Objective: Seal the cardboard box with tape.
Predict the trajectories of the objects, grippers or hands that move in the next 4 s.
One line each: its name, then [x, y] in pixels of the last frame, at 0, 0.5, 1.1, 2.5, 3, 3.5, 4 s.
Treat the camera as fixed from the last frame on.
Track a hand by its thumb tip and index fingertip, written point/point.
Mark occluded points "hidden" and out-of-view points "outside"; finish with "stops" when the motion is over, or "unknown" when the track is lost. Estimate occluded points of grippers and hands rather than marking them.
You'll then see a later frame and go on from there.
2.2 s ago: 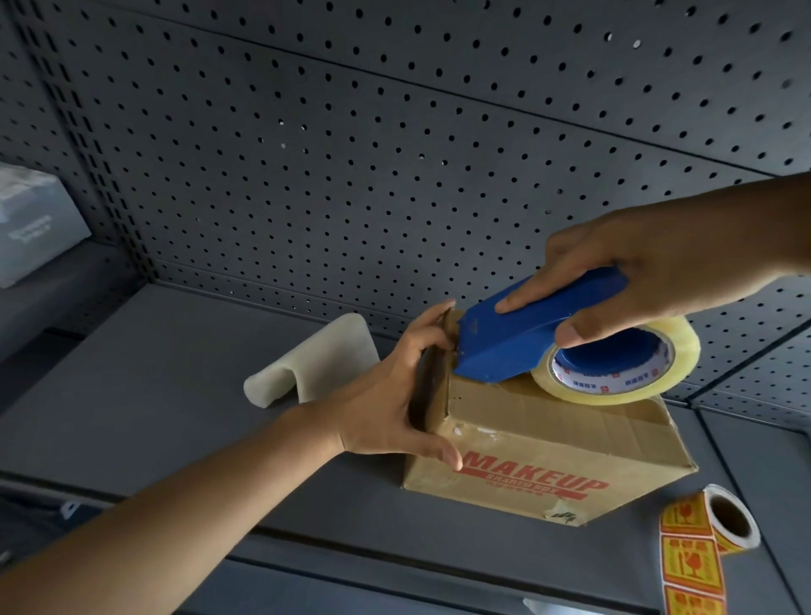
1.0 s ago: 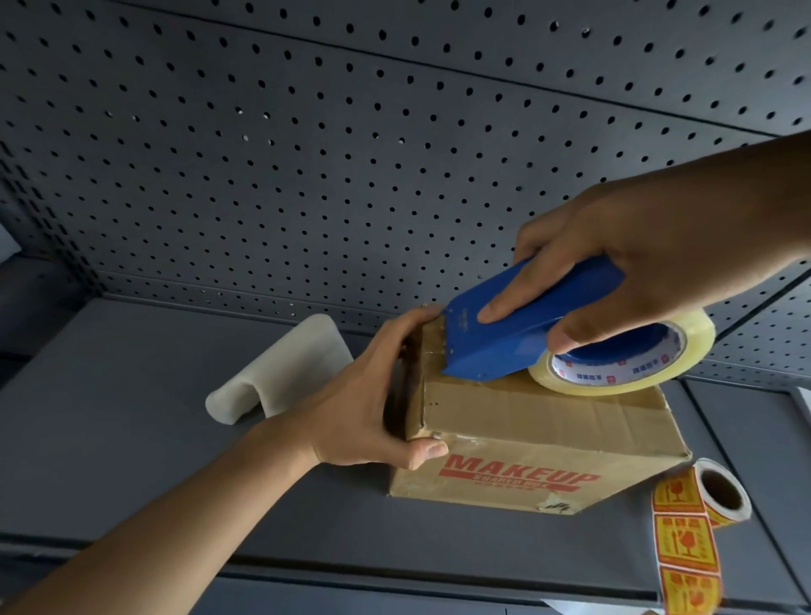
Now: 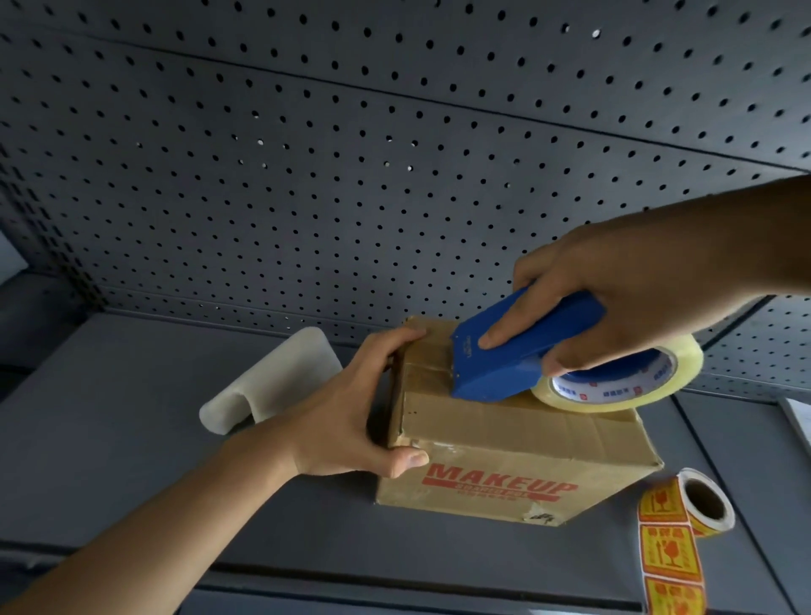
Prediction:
brown cardboard MAKEUP box: [509, 431] [524, 444] [528, 440] [530, 437] [557, 437] [593, 434] [571, 431]
blue tape dispenser with clear tape roll: [573, 350] [600, 364] [689, 368] outside outside [777, 449] outside
left hand: [424, 457]/[426, 330] [481, 463]/[439, 365] [472, 456]/[433, 361] [583, 480]/[554, 349] [608, 488]/[560, 351] [663, 511]/[641, 372] [646, 486]/[647, 370]
right hand: [539, 395]/[465, 367] [518, 375]/[464, 354] [616, 386]/[537, 351] [755, 415]/[687, 368] [809, 446]/[755, 393] [731, 462]/[702, 412] [790, 442]/[761, 398]

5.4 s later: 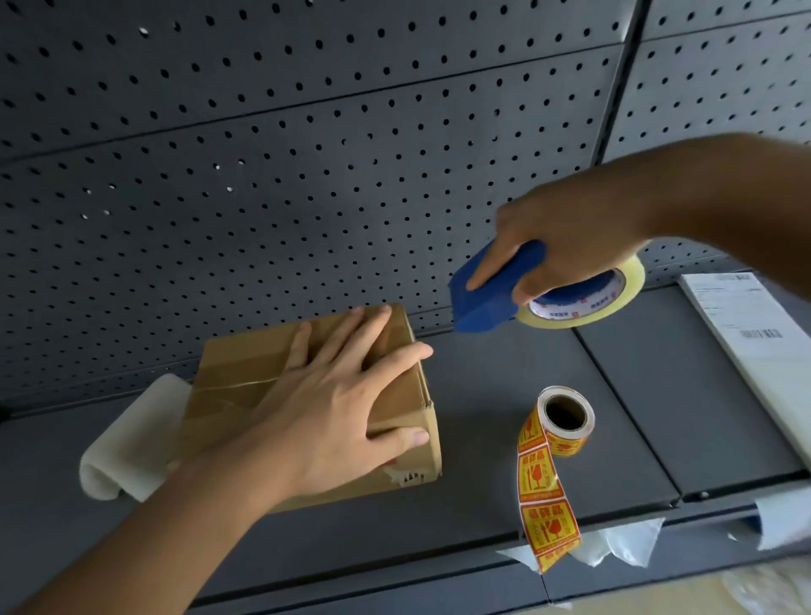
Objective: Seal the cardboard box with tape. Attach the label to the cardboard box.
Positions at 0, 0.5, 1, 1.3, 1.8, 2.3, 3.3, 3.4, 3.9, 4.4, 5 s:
brown cardboard MAKEUP box: [314, 406] [307, 414] [317, 414] [325, 412] [324, 412] [305, 416] [299, 452] stops
blue tape dispenser with clear tape roll: [547, 287] [555, 304] [554, 304] [521, 309] [508, 309] [515, 310] stops
roll of yellow and red fragile labels: [563, 421] [563, 421] [563, 421] [563, 421] [563, 421] [563, 421] [563, 421] [563, 421] [563, 421] [566, 388] [559, 426]
yellow and red fragile label: [558, 553] [558, 553] [558, 553] [558, 553] [558, 553] [558, 553] [558, 553] [558, 553] [558, 553] [528, 478] [508, 463]
yellow and red fragile label: [550, 524] [550, 524] [550, 524] [550, 524] [550, 524] [550, 524] [550, 524] [550, 524] [550, 524] [537, 419] [495, 432]
left hand: [429, 433]/[431, 334] [470, 430]/[456, 359] [237, 444]/[240, 399] [271, 472]/[255, 422] [263, 484]/[248, 433] [255, 457]/[248, 434] [173, 430]/[185, 418] [157, 479]/[178, 460] outside/[480, 606] [520, 585]/[533, 577] [492, 542]/[516, 520]
right hand: [505, 298]/[460, 292] [551, 324]/[518, 266] [539, 308]/[503, 273] [507, 315]/[476, 288] [488, 341]/[463, 298] [431, 411]/[419, 365] [471, 366]/[472, 383] [551, 426]/[559, 440] [546, 545]/[550, 552] [553, 397]/[532, 391] [512, 513]/[502, 484]

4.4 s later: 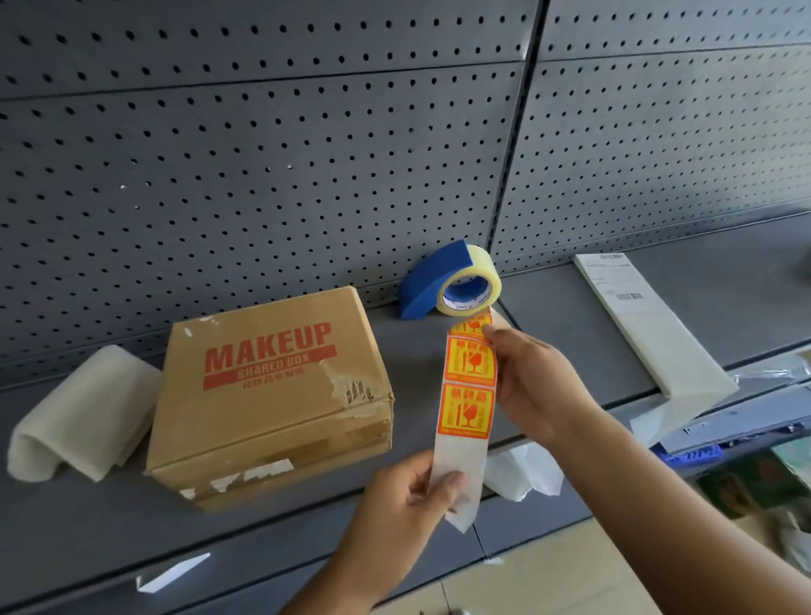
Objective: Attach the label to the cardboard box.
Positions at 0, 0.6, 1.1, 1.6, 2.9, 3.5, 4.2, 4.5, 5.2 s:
roll of yellow and red fragile labels: [492, 336] [488, 354] [488, 357] [491, 366] [475, 365] stops
yellow and red fragile label: [465, 411] [451, 391] [438, 381] [515, 343] [355, 381] [357, 374] [355, 383] [354, 385] [351, 388]
yellow and red fragile label: [470, 360] [439, 362] [437, 349] [456, 389] [412, 435] stops
left hand: [462, 474]/[472, 470] [440, 442]/[459, 412] [445, 450]/[462, 412] [444, 465]/[456, 419] [331, 370]/[340, 379] [337, 358]/[339, 359] [345, 361]/[340, 365] [345, 364]/[335, 363] [351, 436]/[334, 388]
right hand: [482, 333]/[466, 336] [456, 409]/[446, 393] [459, 408]/[448, 406] [539, 328]/[531, 334] [378, 361]/[381, 353] [366, 360]/[373, 341] [366, 374]/[372, 355] [357, 374]/[371, 341] [358, 421]/[358, 367]

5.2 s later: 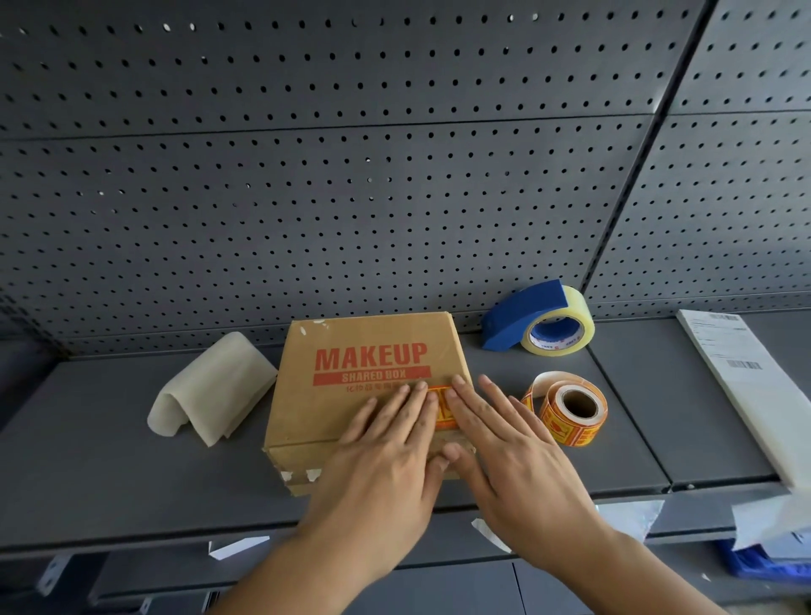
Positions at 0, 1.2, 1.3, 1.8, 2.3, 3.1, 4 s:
brown cardboard MAKEUP box: [370, 399] [373, 400] [373, 401] [374, 359] [384, 377] [374, 383] [386, 388]
yellow and red fragile label: [444, 408] [448, 402] [447, 403] [455, 398] [450, 442] [430, 464] hidden
left hand: [440, 455]/[424, 405] [284, 390]/[278, 386] [294, 395]/[295, 392] [308, 407]/[308, 369] [331, 450]/[308, 399] [336, 459]/[299, 414] [375, 487]/[349, 410]
right hand: [451, 441]/[450, 389] [459, 377]/[470, 365] [450, 374]/[447, 371] [443, 389]/[441, 342] [438, 440]/[463, 359] [472, 313]/[439, 328] [476, 335]/[451, 335]

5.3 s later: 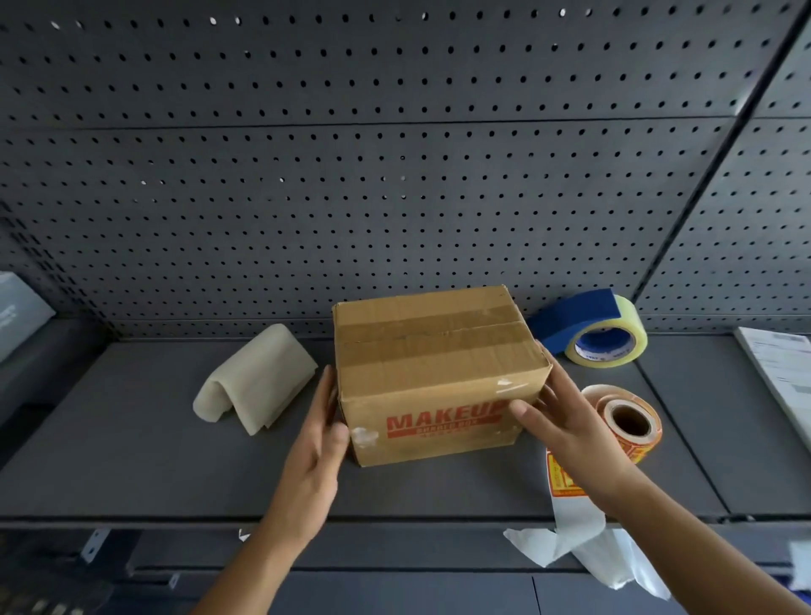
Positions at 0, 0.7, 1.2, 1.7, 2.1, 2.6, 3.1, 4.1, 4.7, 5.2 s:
brown cardboard MAKEUP box: [437, 374] [421, 395] [405, 402] stops
roll of yellow and red fragile labels: [626, 425] [626, 425] [626, 425] [626, 425] [634, 426] [644, 418] [646, 420] [628, 423] stops
yellow and red fragile label: [565, 476] [565, 476] [565, 476] [565, 476] [586, 450] [625, 443] [624, 436] [599, 433] [505, 447] [480, 414]
left hand: [358, 417]/[337, 370] [342, 386]/[335, 348] [338, 362]/[329, 364] [442, 470]/[450, 452] [551, 501]/[556, 481] [591, 459]/[600, 462] [592, 462]/[604, 468] [563, 425]/[582, 456] [486, 429]/[496, 440] [458, 390]/[446, 374]
right hand: [514, 411]/[523, 351] [494, 361]/[504, 384] [473, 342]/[476, 371] [583, 488]/[584, 436] [593, 461]/[596, 413] [613, 466]/[604, 445] [626, 459]/[610, 451] [598, 449]/[583, 437] [520, 428]/[518, 399] [494, 403]/[504, 379]

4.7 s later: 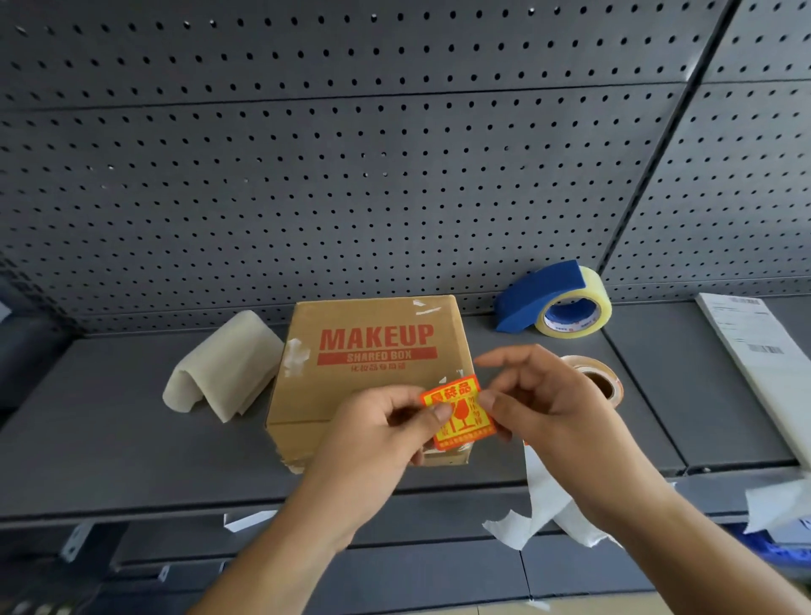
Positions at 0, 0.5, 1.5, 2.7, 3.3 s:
brown cardboard MAKEUP box: [373, 378] [373, 378] [373, 378] [375, 381] [382, 346]
yellow and red fragile label: [457, 412] [441, 385] [444, 388] [443, 390] [439, 408]
left hand: [447, 399]/[458, 409] [423, 365]/[409, 349] [433, 393]/[432, 361] [312, 355]/[316, 360] [324, 388]/[294, 346]
right hand: [480, 396]/[478, 369] [459, 375]/[468, 352] [460, 388]/[452, 357] [437, 354]/[428, 364] [437, 381]/[445, 323]

